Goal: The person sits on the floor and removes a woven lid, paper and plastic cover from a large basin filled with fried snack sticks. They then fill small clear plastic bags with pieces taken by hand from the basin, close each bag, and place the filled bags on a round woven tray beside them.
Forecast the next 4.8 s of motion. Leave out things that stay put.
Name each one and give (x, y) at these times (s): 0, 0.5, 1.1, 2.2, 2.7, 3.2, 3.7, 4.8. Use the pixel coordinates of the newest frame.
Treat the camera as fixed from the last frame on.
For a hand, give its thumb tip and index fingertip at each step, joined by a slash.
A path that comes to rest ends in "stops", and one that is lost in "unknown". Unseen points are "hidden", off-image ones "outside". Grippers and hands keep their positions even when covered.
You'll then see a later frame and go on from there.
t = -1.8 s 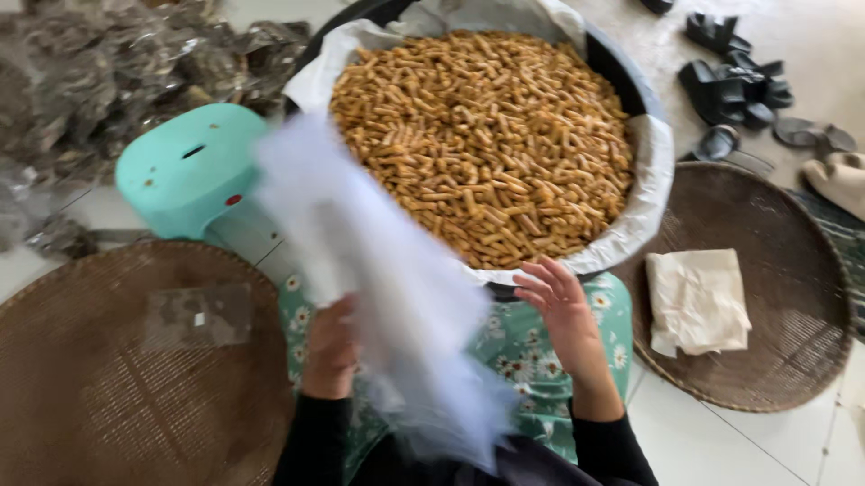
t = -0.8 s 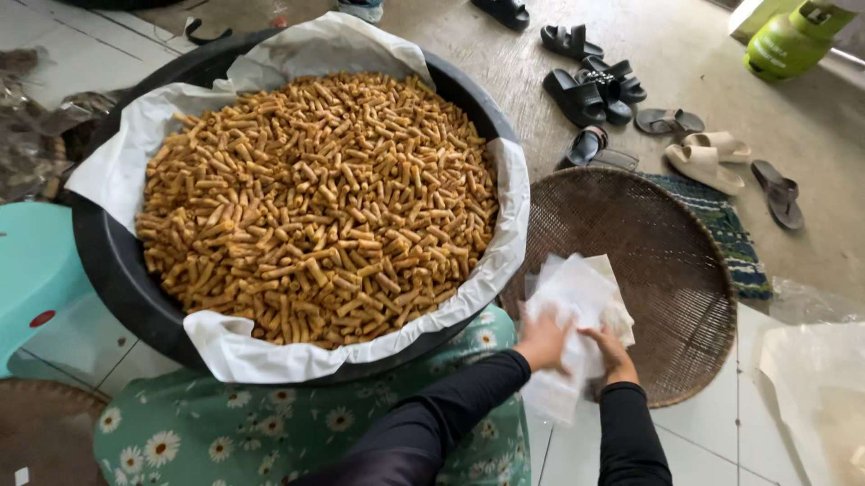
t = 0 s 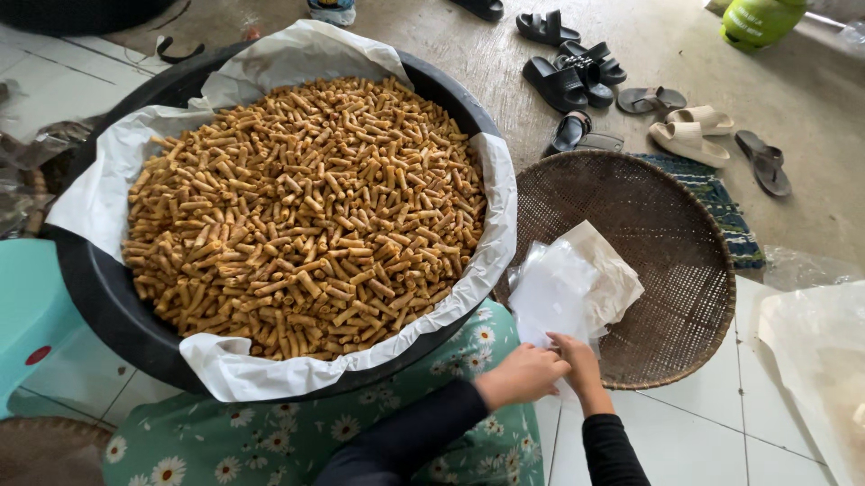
stack of clear plastic bags: (551, 304) (519, 306) stops
left hand: (552, 395)/(558, 374) outside outside outside outside outside outside (15, 464)/outside
right hand: (548, 352)/(543, 327) (549, 329)/(548, 320) (531, 257)/(538, 266) (498, 275)/(502, 261) (517, 269)/(517, 263) (225, 192)/(212, 176) (244, 125)/(234, 122) (309, 167)/(299, 172)

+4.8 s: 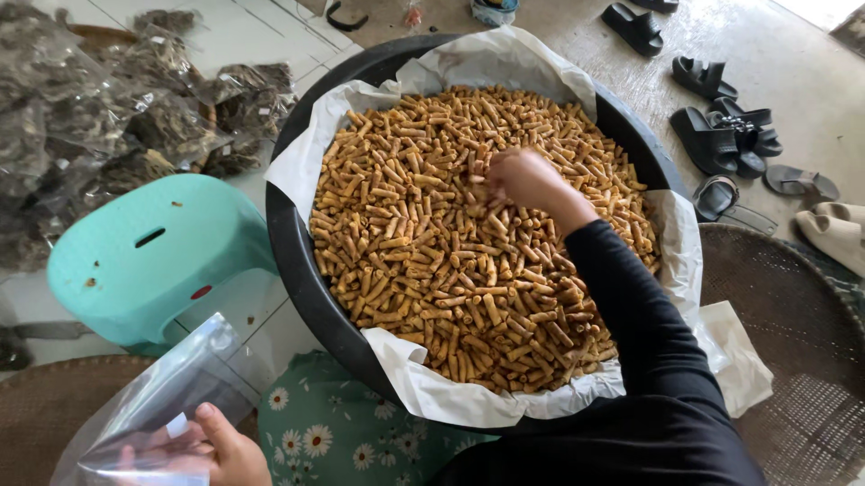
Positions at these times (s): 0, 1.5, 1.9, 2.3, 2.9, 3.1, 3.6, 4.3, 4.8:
small clear plastic bag with white label: (165, 412) (229, 396) (288, 328) (509, 300) (470, 336) (477, 324) (454, 342) (520, 345) (398, 275)
left hand: (203, 408)/(127, 446) (180, 436)/(175, 422) (237, 348)/(237, 351) (518, 338)/(513, 336) (563, 455)/(536, 397) (556, 422)/(535, 402) (467, 433)/(418, 357) (516, 347)/(464, 241) (338, 271)/(344, 250)
right hand: (502, 184)/(489, 185) (687, 318)/(700, 307) outside (647, 395)/(662, 388) (556, 448)/(549, 412) (555, 457)/(555, 422) (523, 437)/(506, 407) (532, 395)/(506, 374) (557, 262)/(554, 240)

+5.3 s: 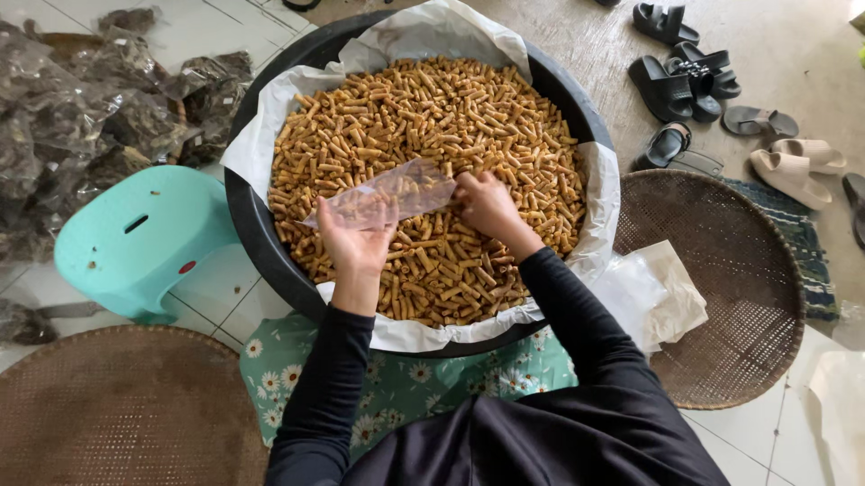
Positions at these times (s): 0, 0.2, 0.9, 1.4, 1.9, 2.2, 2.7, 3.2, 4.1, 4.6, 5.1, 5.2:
small clear plastic bag with white label: (383, 197) (386, 188) (404, 175) (381, 180) (395, 182) (402, 183) (394, 180) (393, 195) (394, 191) (373, 179) (379, 191) (384, 188)
left hand: (319, 201)/(348, 190) (323, 198)/(352, 181) (345, 190)/(382, 167) (324, 205)/(364, 179) (324, 209)/(363, 183) (334, 210)/(378, 190) (332, 211)/(370, 187) (315, 188)/(347, 176) (337, 189)/(349, 171) (309, 199)/(330, 184) (321, 201)/(331, 188) (324, 203)/(339, 188)
right hand: (464, 208)/(458, 182) (472, 179)/(465, 172) (448, 130)/(424, 113) (461, 115)/(451, 99) (467, 232)/(459, 217) (479, 152)/(469, 139) (452, 139)/(451, 122) (447, 242)/(432, 220) (459, 209)/(448, 182) (450, 196)/(450, 181) (454, 193)/(448, 187) (462, 178)/(457, 165)

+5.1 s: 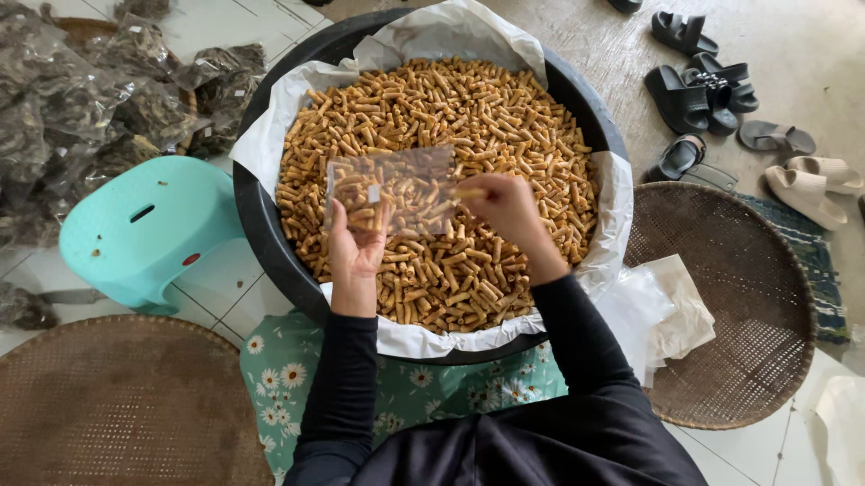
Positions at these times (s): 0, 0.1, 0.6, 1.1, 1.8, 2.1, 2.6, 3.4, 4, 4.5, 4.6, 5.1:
small clear plastic bag with white label: (389, 192) (394, 189) (405, 191) (397, 177) (404, 181) (411, 185) (376, 184) (392, 192) (123, 362) (199, 408) (212, 416) (212, 416)
left hand: (330, 200)/(341, 187) (333, 202)/(349, 187) (349, 212)/(373, 194) (340, 209)/(361, 193) (356, 208)/(371, 196) (362, 211)/(381, 199) (329, 209)/(342, 187) (339, 220)/(361, 192) (107, 375)/(106, 348) (195, 358)/(150, 359) (339, 334)/(318, 323) (607, 388)/(626, 343)
right hand: (466, 198)/(460, 192) (476, 184)/(471, 170) (434, 178)/(424, 153) (458, 157)/(456, 151) (494, 167)/(490, 145) (451, 165)/(444, 135) (444, 275)/(431, 239) (437, 173)/(419, 150) (663, 289)/(666, 288) (584, 362)/(591, 345) (586, 361)/(593, 348) (663, 401)/(671, 394)

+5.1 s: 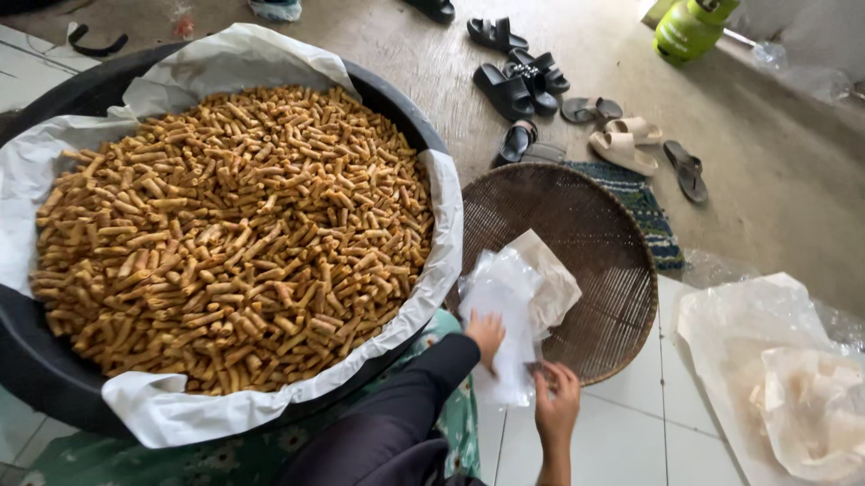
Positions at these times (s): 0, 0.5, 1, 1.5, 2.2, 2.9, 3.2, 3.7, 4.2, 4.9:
small clear plastic bag: hidden (502, 347) (354, 239) (196, 272) (245, 272) (192, 332) (188, 322) (220, 282) (222, 254) (213, 240)
left hand: (493, 377)/(501, 326) (505, 358)/(508, 356) (338, 251)/(339, 241) (272, 297)/(247, 289) (285, 380)/(262, 321) (145, 322)/(131, 248) (105, 299)/(95, 253) (96, 299)/(181, 281) (101, 289)/(195, 248) (120, 283)/(194, 243)
right hand: (538, 374)/(543, 364) (546, 338)/(549, 329) (383, 351)/(381, 332) (299, 322)/(288, 282) (255, 335)/(238, 285) (207, 379)/(145, 348) (261, 373)/(196, 364) (328, 328)/(293, 274) (312, 231)/(296, 224) (163, 193)/(140, 167)

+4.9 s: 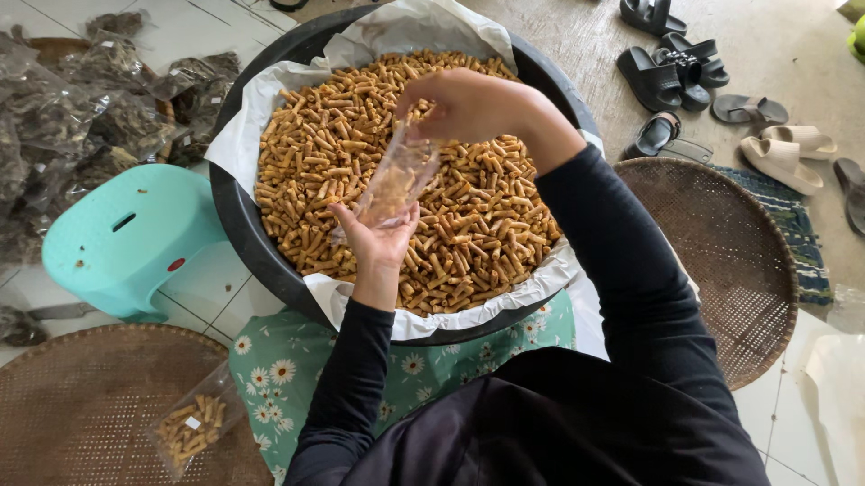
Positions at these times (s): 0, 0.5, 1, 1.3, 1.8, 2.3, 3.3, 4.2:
small clear plastic bag: (393, 185) (367, 193) (387, 193) (392, 191) (396, 187) (362, 203) (399, 185) (330, 201)
left hand: (328, 206)/(375, 185) (290, 210)/(340, 180) (311, 210)/(366, 198) (318, 212)/(359, 204) (324, 211)/(369, 184) (322, 197)/(343, 174) (348, 200)/(363, 185) (319, 204)/(318, 191)
right hand: (409, 138)/(393, 115) (430, 262)/(411, 206) (458, 259)/(437, 239) (468, 170)/(459, 160) (405, 145)/(395, 131) (440, 298)/(399, 266) (430, 177)/(417, 164) (370, 209)/(358, 190)

